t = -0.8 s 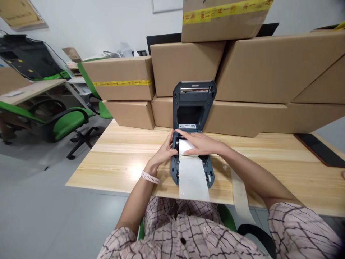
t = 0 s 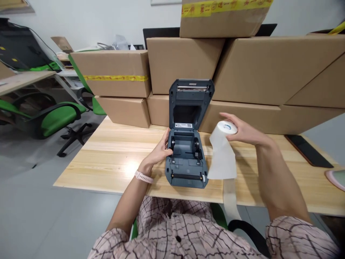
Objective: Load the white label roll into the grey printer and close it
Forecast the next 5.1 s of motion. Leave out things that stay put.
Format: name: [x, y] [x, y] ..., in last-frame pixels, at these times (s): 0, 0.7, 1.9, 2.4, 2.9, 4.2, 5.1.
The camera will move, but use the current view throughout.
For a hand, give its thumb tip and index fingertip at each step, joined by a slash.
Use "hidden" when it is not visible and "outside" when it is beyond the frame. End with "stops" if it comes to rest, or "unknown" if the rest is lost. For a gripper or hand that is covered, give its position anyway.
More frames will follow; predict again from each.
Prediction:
grey label printer with hinged lid: [187, 137] [187, 137] [187, 137] [187, 137] [188, 138] [189, 154] [190, 155]
large white label roll: [225, 135] [216, 138] stops
small white label roll with black core: hidden [227, 158] [184, 153] stops
left hand: [174, 153]/[169, 127] [176, 153]/[172, 127] [179, 152]/[175, 130] [179, 151]/[175, 130] [158, 152]/[157, 143] [182, 205]/[189, 201] [163, 166]/[168, 153]
right hand: [222, 138]/[219, 115] [225, 162]/[219, 154] [192, 179]/[182, 175] [207, 176]/[198, 170] [230, 99]/[204, 91] [200, 170]/[191, 160] [210, 182]/[212, 155]

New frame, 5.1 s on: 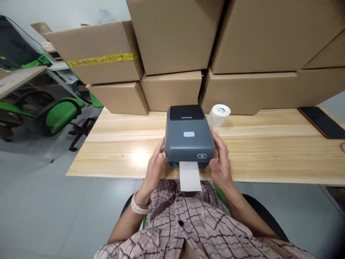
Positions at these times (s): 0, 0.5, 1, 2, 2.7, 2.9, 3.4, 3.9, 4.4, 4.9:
grey label printer with hinged lid: [188, 137] [186, 119] [185, 114] stops
large white label roll: [218, 117] [218, 117] [218, 117] [218, 117] [227, 106] [190, 123] [182, 131] [184, 130] stops
small white label roll with black core: [184, 136] [184, 136] [183, 134] [231, 133] [236, 135] stops
left hand: [162, 150]/[167, 137] [178, 130]/[167, 113] [176, 136]/[171, 113] [174, 136]/[172, 113] [174, 136]/[172, 112] [173, 137]/[171, 113] [173, 136]/[171, 112] [173, 136]/[172, 113] [174, 136]/[173, 113] [167, 121]/[169, 114]
right hand: [210, 161]/[212, 135] [203, 106]/[215, 77] [185, 132]/[181, 133] [231, 139]/[227, 131] [229, 105]/[209, 102] [191, 135]/[187, 120] [179, 139]/[176, 128] [183, 179]/[177, 154] [184, 185]/[177, 154] [220, 140]/[199, 134]

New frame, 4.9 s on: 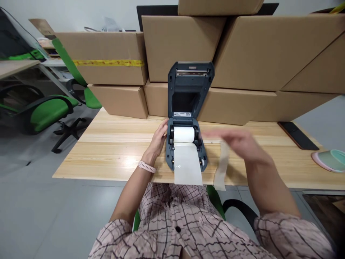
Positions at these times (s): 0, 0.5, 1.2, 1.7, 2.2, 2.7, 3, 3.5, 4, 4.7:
grey label printer with hinged lid: [186, 120] [190, 134] [187, 140] [188, 141] [188, 141] [187, 142] [188, 142] [187, 142] [189, 141] [187, 120]
left hand: [168, 125]/[170, 119] [148, 133]/[147, 119] [177, 147]/[169, 129] [186, 180]/[189, 180] [179, 179]/[183, 169] [172, 160]/[165, 143] [164, 158]/[164, 142] [169, 163]/[165, 146] [165, 163]/[164, 143] [175, 140]/[168, 119]
right hand: [220, 143]/[200, 137] [246, 101]/[201, 106] [200, 161]/[191, 146] [198, 160]/[189, 148] [196, 168]/[189, 146] [196, 171]/[207, 141] [207, 174]/[207, 141] [202, 170]/[209, 142] [211, 169]/[210, 139] [195, 83]/[208, 53]

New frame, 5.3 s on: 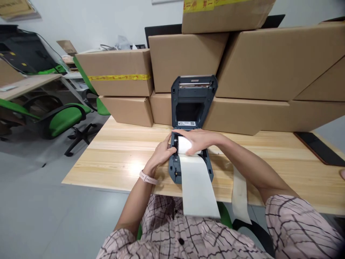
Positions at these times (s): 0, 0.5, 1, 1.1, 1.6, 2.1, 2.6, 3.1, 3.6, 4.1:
large white label roll: [186, 145] [229, 129] [219, 134] stops
small white label roll with black core: [241, 156] [241, 156] [241, 156] [241, 156] [203, 152] [188, 152] [188, 149] stops
left hand: [174, 149]/[174, 133] [175, 150]/[176, 132] [174, 150]/[176, 133] [174, 150]/[175, 133] [175, 150]/[175, 133] [175, 150]/[174, 132] [176, 150]/[176, 133] [183, 148]/[178, 132] [183, 148]/[178, 133] [173, 135]/[176, 136]
right hand: [188, 154]/[174, 130] [227, 135]/[222, 117] [240, 142]/[236, 125] [245, 152]/[239, 135] [202, 156]/[192, 143] [185, 154]/[178, 150] [200, 190]/[183, 174] [203, 183]/[184, 180] [193, 196]/[180, 182] [221, 79]/[202, 78]

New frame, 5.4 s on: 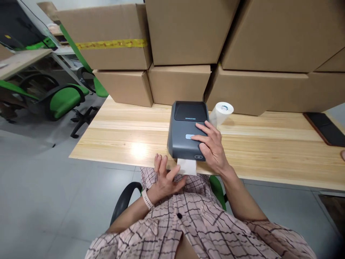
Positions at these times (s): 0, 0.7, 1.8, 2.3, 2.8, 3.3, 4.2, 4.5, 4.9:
grey label printer with hinged lid: [189, 131] [190, 130] [190, 107] stops
large white label roll: [222, 113] [222, 113] [222, 113] [222, 113] [222, 113] [222, 113] [220, 115] [222, 110] [188, 122]
small white label roll with black core: [186, 127] [186, 127] [186, 127] [186, 127] [186, 127] [186, 130] [234, 130] stops
left hand: [183, 173]/[180, 164] [153, 150]/[156, 140] [181, 128]/[176, 104] [181, 128]/[173, 105] [178, 129]/[171, 103] stops
right hand: [201, 144]/[190, 139] [200, 162]/[200, 132] [189, 117]/[184, 119] [186, 119]/[177, 96] [183, 117]/[178, 106] [188, 133]/[178, 125] [230, 122]/[228, 103] [221, 109]/[214, 102] [184, 131]/[183, 119]

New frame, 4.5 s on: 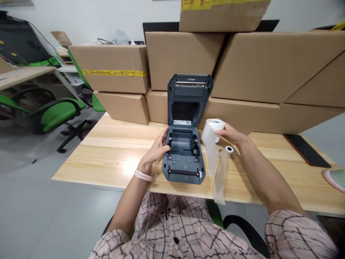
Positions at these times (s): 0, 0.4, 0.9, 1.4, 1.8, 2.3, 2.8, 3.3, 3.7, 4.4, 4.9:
grey label printer with hinged lid: [184, 131] [184, 131] [184, 131] [184, 131] [184, 131] [184, 131] [184, 131] [184, 131] [186, 129] [184, 150] [184, 150]
large white label roll: [213, 130] [183, 142] [181, 145] [180, 143] [182, 142] [182, 142] [182, 142] [182, 142] [182, 142] hidden hidden
left hand: [172, 148]/[169, 125] [172, 148]/[168, 124] [171, 149]/[169, 124] [171, 149]/[171, 125] [172, 148]/[172, 126] [172, 147]/[173, 128] [188, 179]/[191, 157] [197, 190]/[194, 163] [195, 211]/[202, 190] [173, 158]/[162, 140] [157, 172]/[159, 168]
right hand: [212, 130]/[206, 122] [179, 151]/[178, 139] [179, 157]/[176, 143] [177, 153]/[172, 138] [180, 187]/[177, 167] [178, 188]/[176, 166] [192, 196]/[182, 175] [218, 113]/[217, 96] [216, 67]/[198, 72] [192, 182]/[185, 159] [191, 178]/[185, 161]

